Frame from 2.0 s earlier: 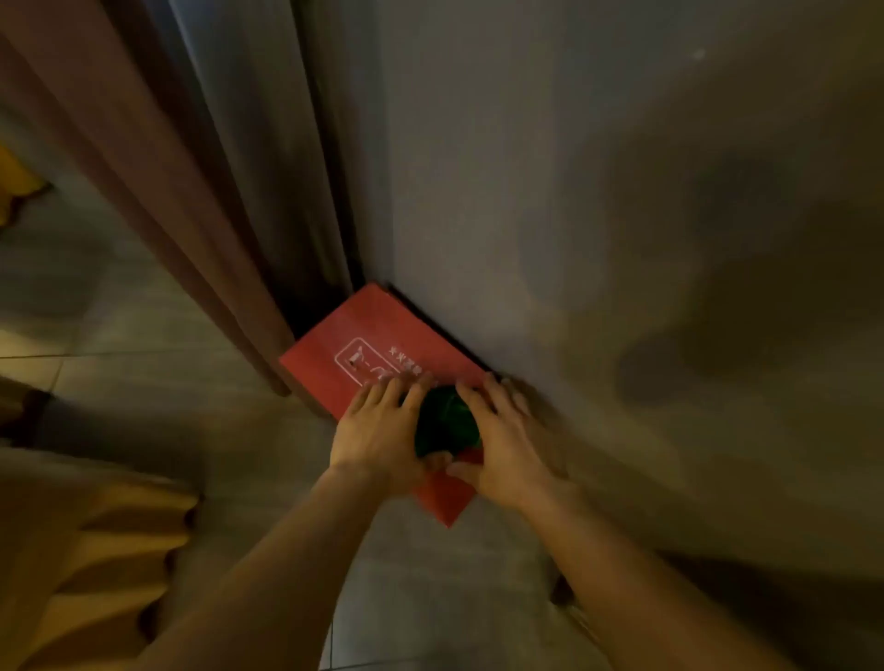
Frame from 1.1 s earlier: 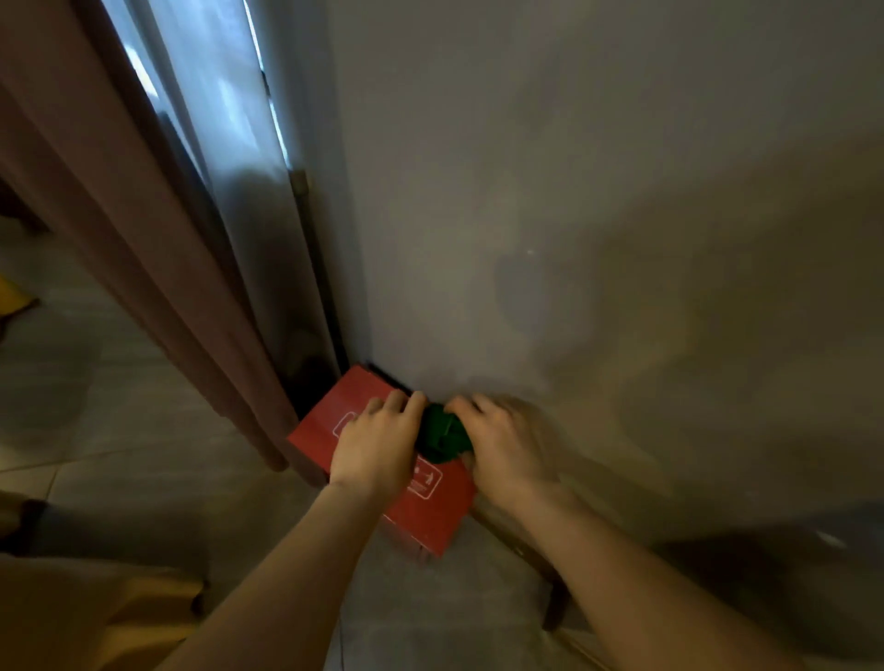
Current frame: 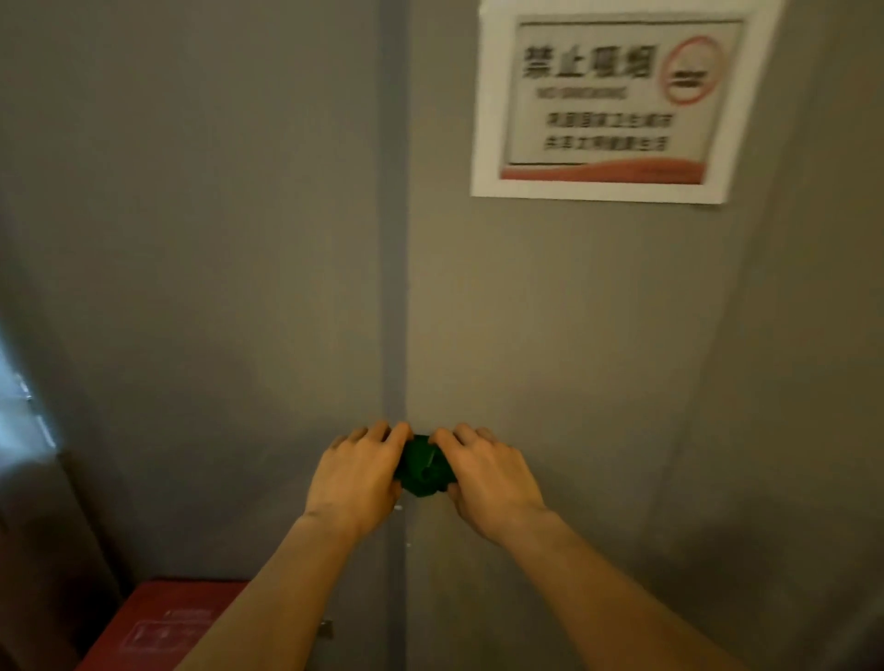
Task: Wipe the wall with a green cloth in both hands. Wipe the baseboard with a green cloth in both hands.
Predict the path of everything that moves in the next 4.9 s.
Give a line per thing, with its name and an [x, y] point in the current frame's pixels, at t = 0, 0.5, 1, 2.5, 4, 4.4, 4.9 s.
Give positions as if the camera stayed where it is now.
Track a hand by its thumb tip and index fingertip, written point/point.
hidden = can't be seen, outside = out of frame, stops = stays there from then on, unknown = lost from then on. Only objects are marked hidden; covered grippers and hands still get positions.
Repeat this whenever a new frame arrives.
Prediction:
green cloth: [424, 465] [654, 494] [648, 490] [518, 656] outside outside outside
left hand: [397, 473]/[405, 435] [617, 495]/[624, 448] [613, 493]/[622, 450] outside/[506, 634] outside outside outside
right hand: [452, 478]/[437, 440] [688, 522]/[675, 469] [680, 522]/[666, 467] outside/[519, 636] outside outside outside

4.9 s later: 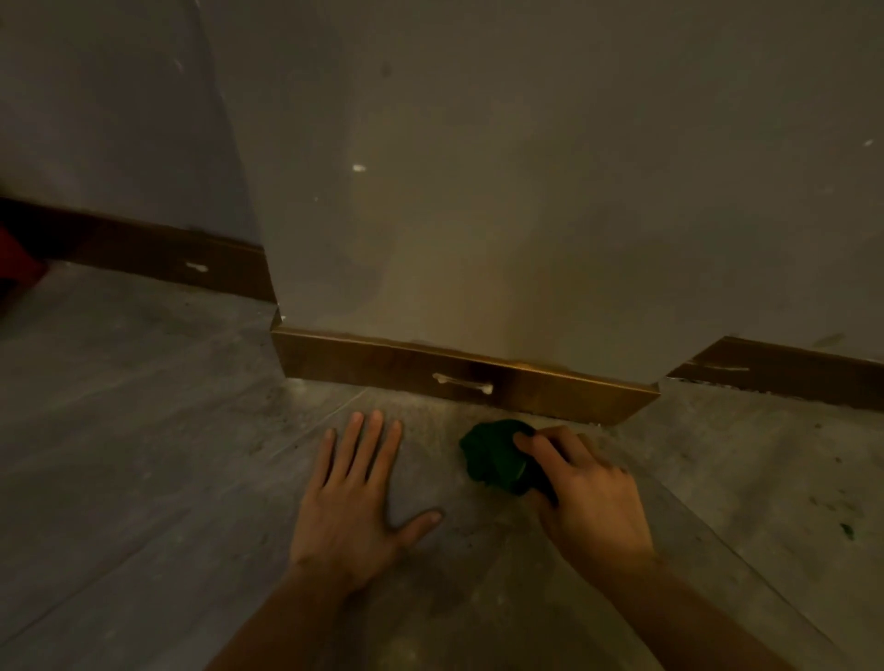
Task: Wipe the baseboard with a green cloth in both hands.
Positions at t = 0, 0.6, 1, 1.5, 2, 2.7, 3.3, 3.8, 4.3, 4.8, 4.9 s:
green cloth: [503, 457] [404, 393] [402, 392] [404, 388] [445, 395] [504, 405] [564, 413] [576, 443] [487, 478] [526, 475] [538, 467]
left hand: [440, 510]/[396, 421] [438, 509]/[386, 422] [441, 506]/[389, 420] [439, 509]/[388, 425] [437, 511]/[389, 422] [439, 511]/[389, 422] [440, 510]/[390, 423] [470, 502]/[428, 403] [488, 499]/[488, 427] [499, 460]/[519, 409] [510, 452]/[528, 397]
right hand: [531, 502]/[518, 445] [442, 413]/[412, 385] [412, 410]/[394, 380] [418, 410]/[396, 390] [468, 419]/[443, 394] [530, 427]/[507, 405] [585, 451]/[569, 428] [584, 476]/[557, 415] [511, 509]/[499, 450] [553, 489]/[536, 419] [569, 481]/[550, 410]

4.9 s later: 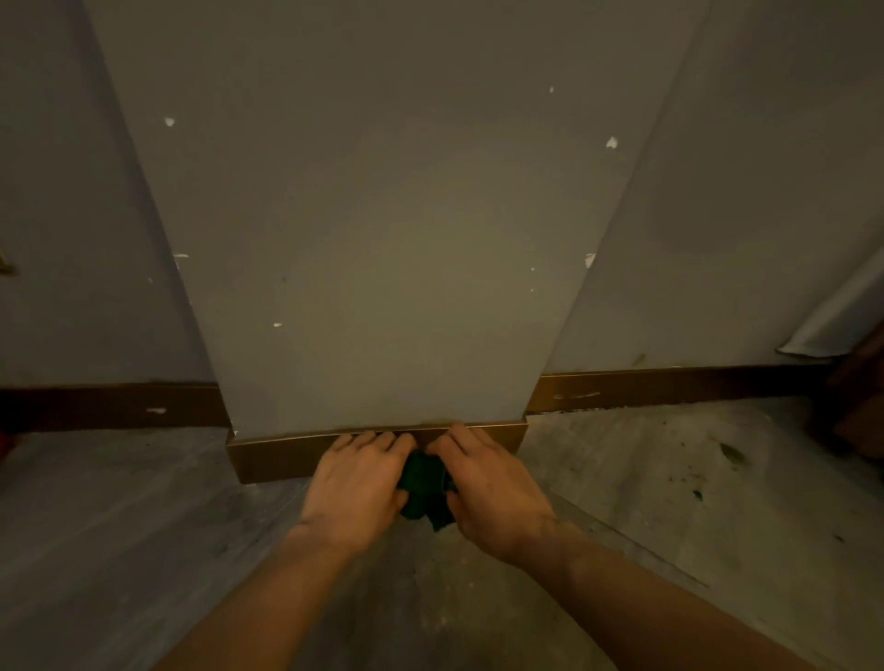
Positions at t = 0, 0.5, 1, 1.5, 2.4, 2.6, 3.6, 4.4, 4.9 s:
green cloth: [427, 487] [499, 414] [578, 407] [618, 430] [616, 413] [603, 413] [553, 400] [592, 399] [611, 401]
left hand: [409, 483]/[414, 443] [478, 409]/[479, 379] [552, 400]/[554, 369] [600, 428]/[596, 398] [620, 472]/[561, 421] [611, 476]/[557, 430] [606, 476]/[555, 439] [607, 476]/[559, 434] [609, 475]/[562, 431]
right hand: [446, 490]/[423, 445] [522, 414]/[499, 375] [601, 402]/[578, 369] [638, 431]/[613, 399] [634, 424]/[610, 398] [623, 426]/[599, 399] [551, 406]/[541, 404] [610, 407]/[587, 396] [636, 414]/[607, 394]

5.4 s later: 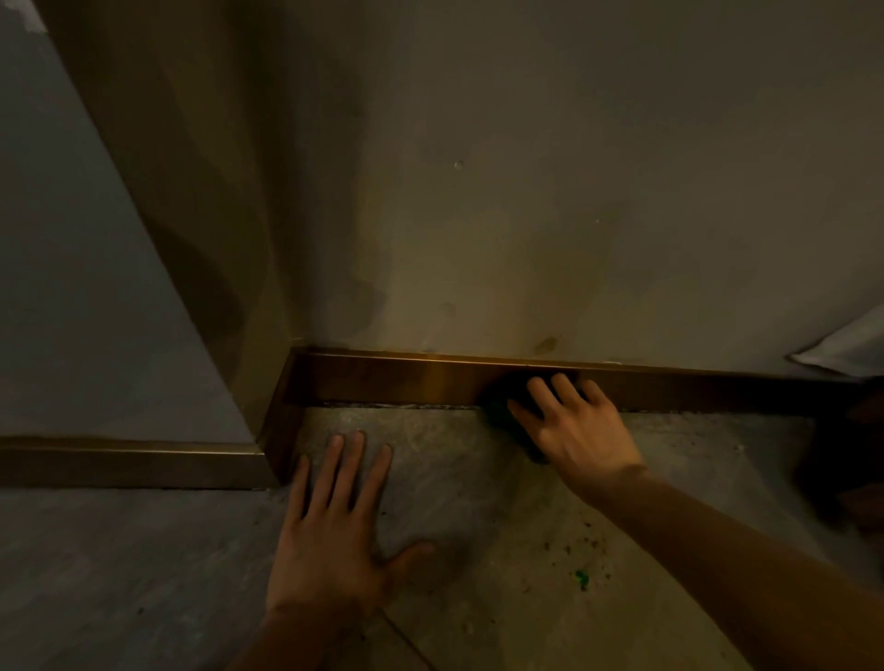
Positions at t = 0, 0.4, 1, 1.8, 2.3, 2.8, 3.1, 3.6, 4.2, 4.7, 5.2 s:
green cloth: [525, 412] [531, 420] [466, 470] [287, 534] outside hidden hidden outside outside outside outside
left hand: [429, 543]/[387, 448] [433, 531]/[389, 432] [467, 482]/[464, 393] [271, 502]/[273, 437] outside unknown
right hand: [554, 444]/[521, 396] [570, 471]/[529, 411] [513, 513]/[488, 450] [374, 577]/[318, 483] outside unknown

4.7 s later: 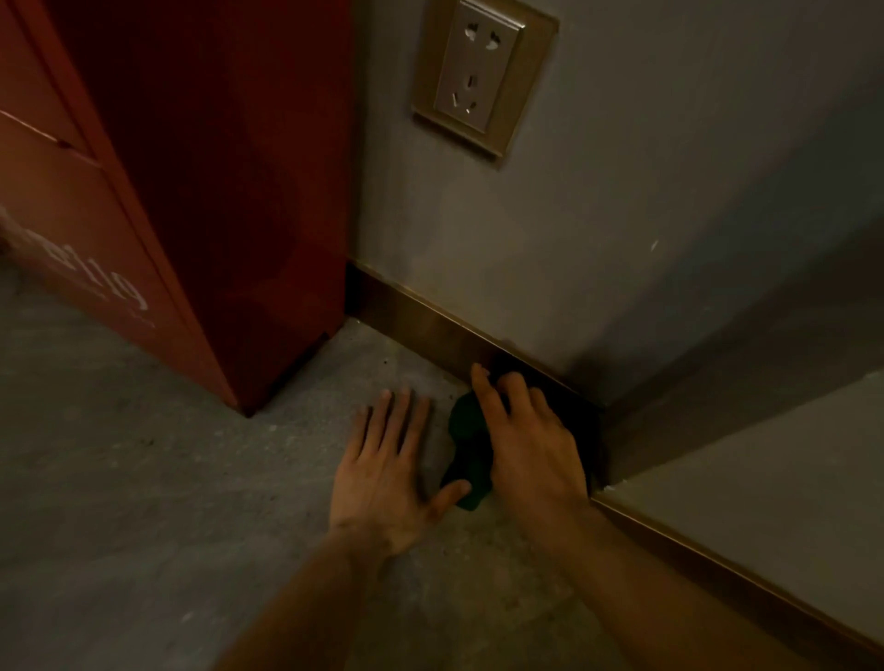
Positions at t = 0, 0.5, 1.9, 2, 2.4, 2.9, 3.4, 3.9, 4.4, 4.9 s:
green cloth: [474, 443] [463, 415] [533, 453] [525, 460] [471, 465] [476, 539] [537, 594] [770, 665] hidden hidden
left hand: [469, 479]/[426, 396] [466, 485]/[415, 397] [467, 487]/[419, 395] [466, 489]/[418, 395] [482, 513]/[430, 388] [470, 552]/[479, 481] [533, 595]/[530, 544] [708, 629]/[729, 554] unknown
right hand: [492, 454]/[484, 370] [467, 397]/[448, 378] [526, 438]/[518, 422] [522, 441]/[511, 424] [471, 509]/[458, 420] [501, 565]/[486, 480] [535, 670]/[543, 523] outside/[810, 574] unknown

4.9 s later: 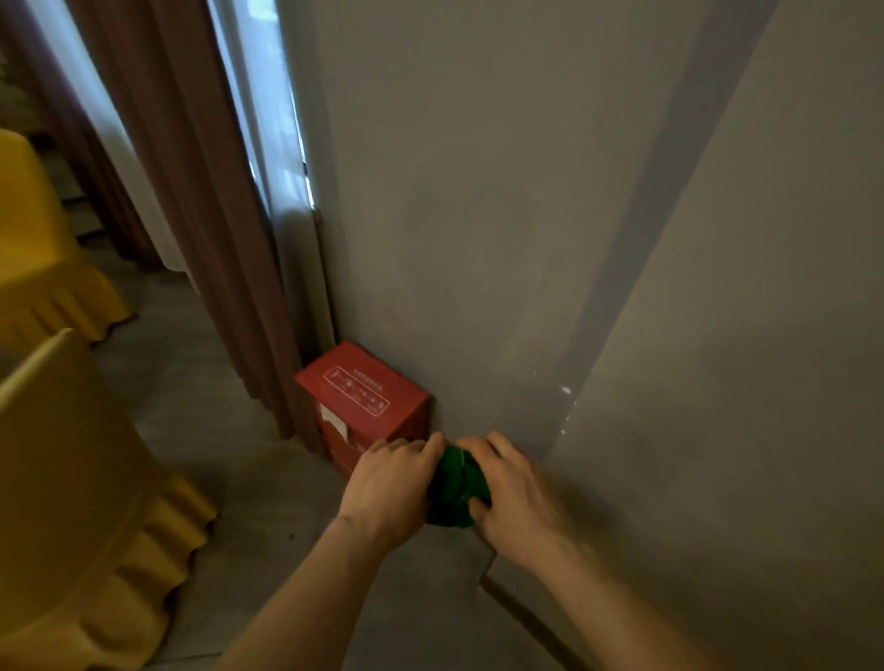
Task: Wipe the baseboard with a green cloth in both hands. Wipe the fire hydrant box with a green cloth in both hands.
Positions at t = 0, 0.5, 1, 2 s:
green cloth: [456, 486] [381, 362] [359, 338] [376, 381]
left hand: [437, 488]/[442, 450] [367, 366]/[370, 323] [351, 343]/[352, 311] [372, 412]/[368, 379]
right hand: [471, 501]/[452, 448] [396, 368]/[376, 321] [370, 344]/[355, 308] [382, 412]/[381, 384]

